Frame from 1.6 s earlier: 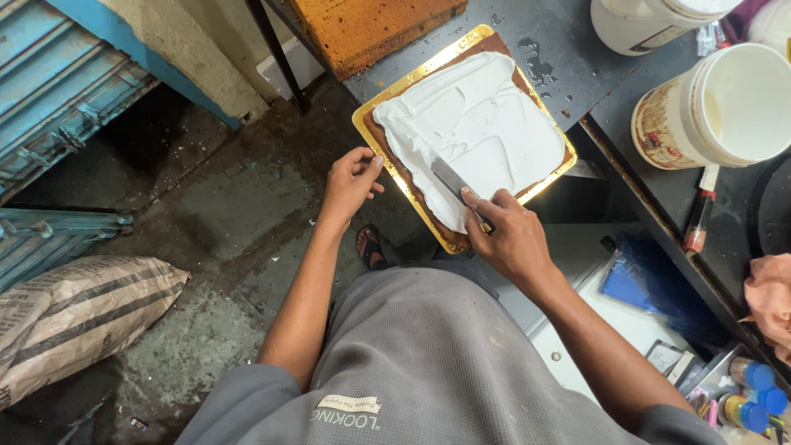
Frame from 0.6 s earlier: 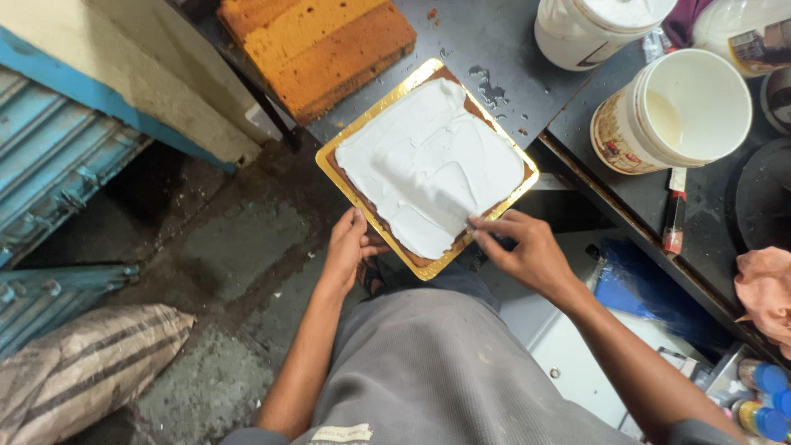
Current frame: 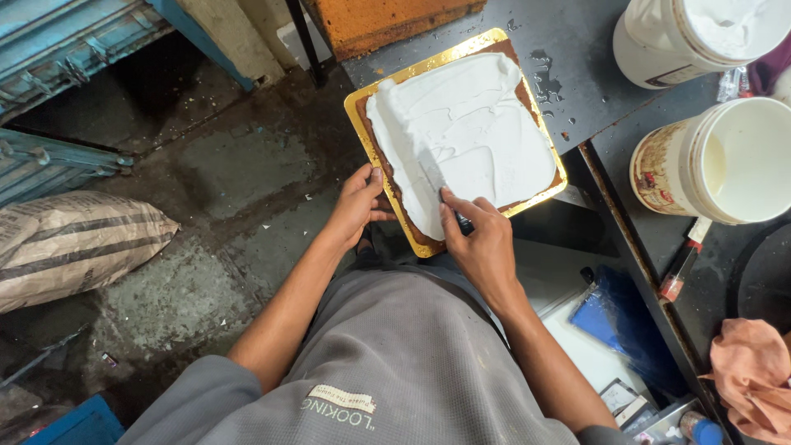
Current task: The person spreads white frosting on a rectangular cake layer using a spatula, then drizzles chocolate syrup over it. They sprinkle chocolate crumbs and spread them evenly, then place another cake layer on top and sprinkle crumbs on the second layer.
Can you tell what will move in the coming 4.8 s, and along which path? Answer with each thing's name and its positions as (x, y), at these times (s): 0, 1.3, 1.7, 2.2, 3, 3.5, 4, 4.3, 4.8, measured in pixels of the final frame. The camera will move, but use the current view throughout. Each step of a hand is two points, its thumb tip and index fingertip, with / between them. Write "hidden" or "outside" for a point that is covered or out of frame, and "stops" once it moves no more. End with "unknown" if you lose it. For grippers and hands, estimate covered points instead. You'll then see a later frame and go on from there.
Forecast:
frosted cake layer on gold board: (456, 140) (460, 135) (467, 129) (435, 149) (430, 150) (439, 147) (447, 132) (438, 138) (444, 139)
metal spatula with black handle: (433, 173) (441, 212) (512, 175) (598, 139) (582, 122) (575, 139) (596, 162) (528, 208) (534, 192)
left hand: (381, 169)/(395, 172) (389, 180)/(397, 174) (412, 208)/(391, 165) (349, 171)/(362, 145) (355, 177)/(362, 165) (358, 177)/(369, 165) (372, 182)/(381, 174) (379, 193)/(379, 190) (385, 194)/(386, 193)
right hand: (443, 209)/(445, 189) (456, 256)/(457, 236) (522, 219)/(525, 208) (631, 179)/(628, 161) (612, 146)/(603, 131) (614, 165)/(608, 156) (612, 200)/(619, 188) (550, 248)/(550, 235) (544, 235)/(547, 224)

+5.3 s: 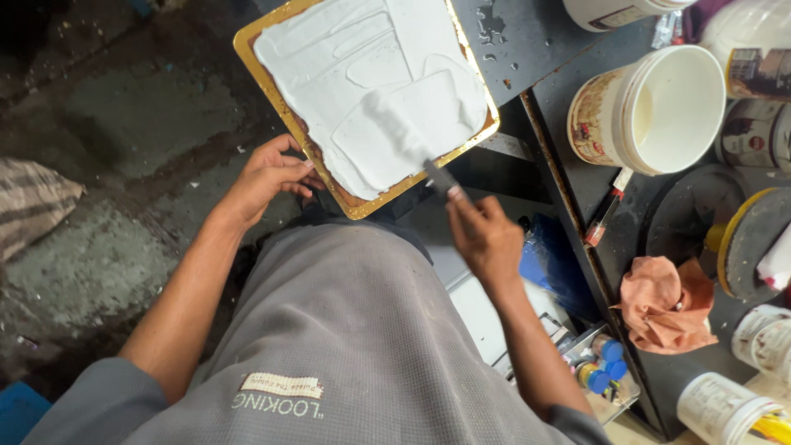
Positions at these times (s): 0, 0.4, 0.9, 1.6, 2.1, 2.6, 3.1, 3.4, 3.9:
metal spatula with black handle: (428, 166) (440, 156) (419, 141) (453, 73) (460, 91) (364, 155) (353, 173) (421, 120) (484, 90)
right hand: (452, 209)/(455, 194) (462, 201)/(462, 190) (451, 179)/(443, 169) (471, 125)/(475, 104) (467, 140)/(473, 122) (383, 203)/(386, 191) (376, 223)/(374, 195) (436, 178)/(439, 155) (490, 148)/(486, 134)

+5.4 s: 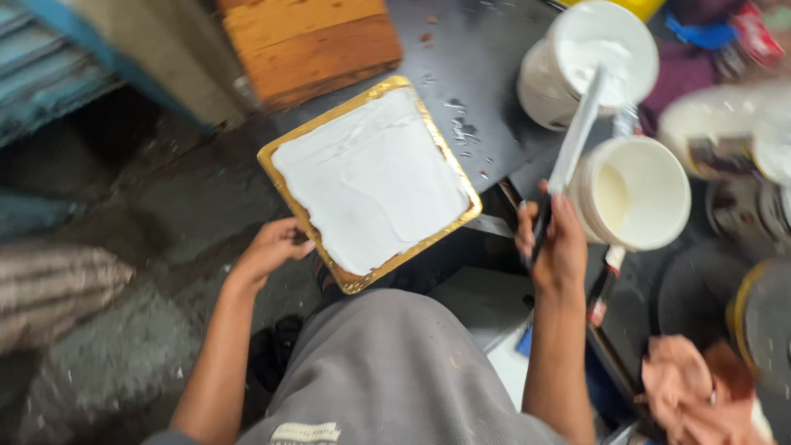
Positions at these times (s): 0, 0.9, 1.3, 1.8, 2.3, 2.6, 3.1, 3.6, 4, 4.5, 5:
frosted cake layer on gold board: (370, 182) (396, 191) (395, 189) (382, 183) (380, 182) (380, 183) (381, 182) (402, 186) (412, 184) (414, 182) (392, 171)
metal spatula with black handle: (569, 161) (343, 215) (343, 202) (422, 170) (372, 209) (418, 199) (433, 185) (351, 239) (399, 223) (351, 251) (458, 187)
left hand: (311, 245)/(318, 231) (300, 251)/(307, 242) (301, 249)/(308, 238) (304, 244)/(313, 231) (305, 242)/(313, 230) (306, 246)/(315, 232) (307, 245)/(313, 233) (313, 249)/(322, 241) (321, 251)/(326, 249) (323, 250)/(329, 250) (327, 241)/(329, 242)
right hand: (559, 198)/(543, 183) (375, 259)/(364, 235) (375, 254)/(360, 226) (438, 215)/(435, 191) (409, 251)/(399, 230) (435, 241)/(428, 228) (449, 227)/(447, 208) (371, 292)/(367, 273) (403, 279)/(398, 257) (373, 307)/(361, 282) (473, 232)/(470, 214)

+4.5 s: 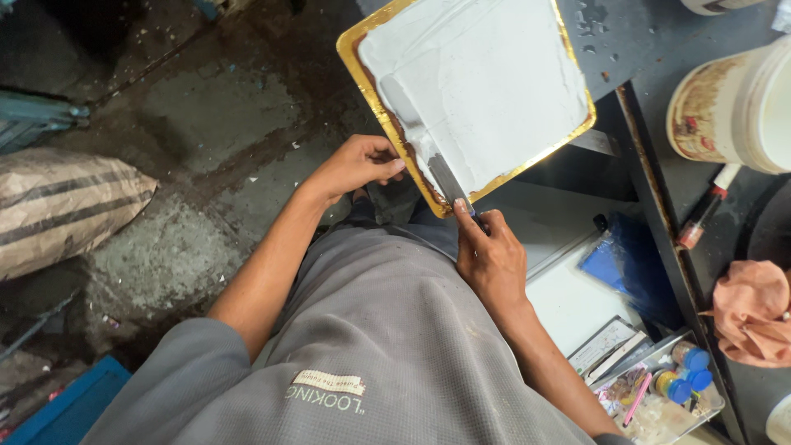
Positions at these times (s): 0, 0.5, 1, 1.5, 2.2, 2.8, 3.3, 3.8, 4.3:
frosted cake layer on gold board: (467, 87) (473, 69) (469, 73) (468, 75) (470, 80) (457, 77) (437, 77) (462, 71) (462, 71)
metal spatula with black handle: (438, 168) (555, 88) (553, 80) (517, 119) outside (738, 9) outside outside outside
left hand: (401, 167)/(405, 167) (403, 156)/(403, 158) (394, 154)/(397, 152) (395, 154)/(396, 156) (398, 151)/(399, 148) (385, 147)/(389, 136) (367, 141)/(362, 125) (308, 99)/(277, 69) (624, 2)/outside
right hand: (464, 229)/(455, 202) (582, 143)/(583, 121) (599, 134)/(599, 112) (567, 161)/(555, 147) (727, 38)/outside (763, 37)/(749, 39) outside outside outside

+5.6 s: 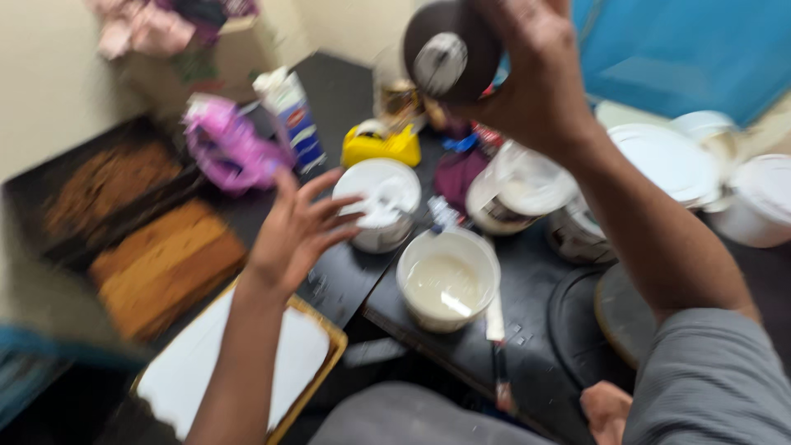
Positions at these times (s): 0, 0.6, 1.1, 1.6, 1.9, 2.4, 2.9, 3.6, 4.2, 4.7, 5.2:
frosted cake layer on gold board: (241, 368) (241, 368) (241, 368) (241, 368) (241, 368) (252, 359) (251, 353) (254, 353) (253, 364) (246, 365) (249, 353)
brown chocolate syrup bottle: (455, 47) (155, 288) (122, 301) (88, 300) (75, 311) (132, 258) (110, 259) (123, 256) (116, 304) (137, 308) (159, 307)
left hand: (276, 174)/(341, 174) (125, 293)/(129, 259) (84, 331)/(44, 294) outside (123, 439)/(131, 425) (162, 403)/(160, 399) stops
right hand: (452, 99)/(470, 5) (208, 322)/(187, 251) (88, 372)/(120, 317) (54, 353)/(89, 285) (40, 362)/(73, 299) (114, 282)/(145, 229) (99, 289)/(125, 228) (98, 290)/(144, 228) (86, 364)/(110, 310) (104, 367)/(114, 319) (124, 353)/(159, 299)

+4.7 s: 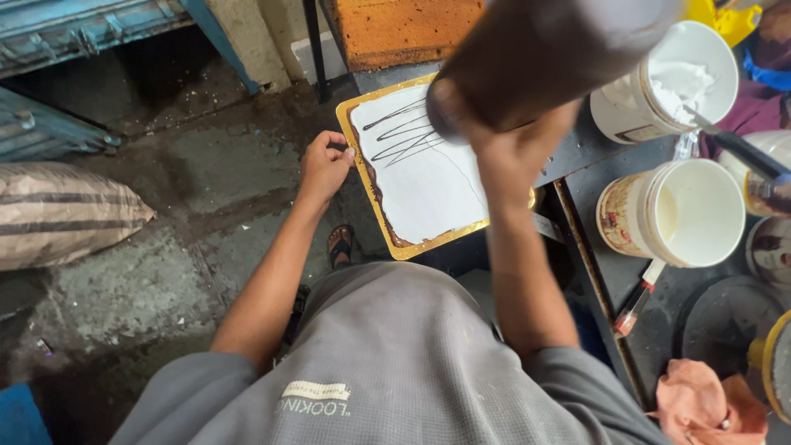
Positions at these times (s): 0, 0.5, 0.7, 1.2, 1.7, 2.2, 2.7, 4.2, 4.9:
brown chocolate syrup bottle: (550, 59) (601, 82) (634, 94) (566, 120) (548, 148) (561, 158) (598, 154) (462, 9) (376, 54)
right hand: (449, 101)/(525, 55) (501, 105)/(591, 69) (515, 105)/(594, 80) (458, 164)/(541, 125) (452, 188)/(516, 154) (467, 194)/(516, 164) (508, 179)/(564, 153) (429, 8)/outside (336, 67)/(377, 15)

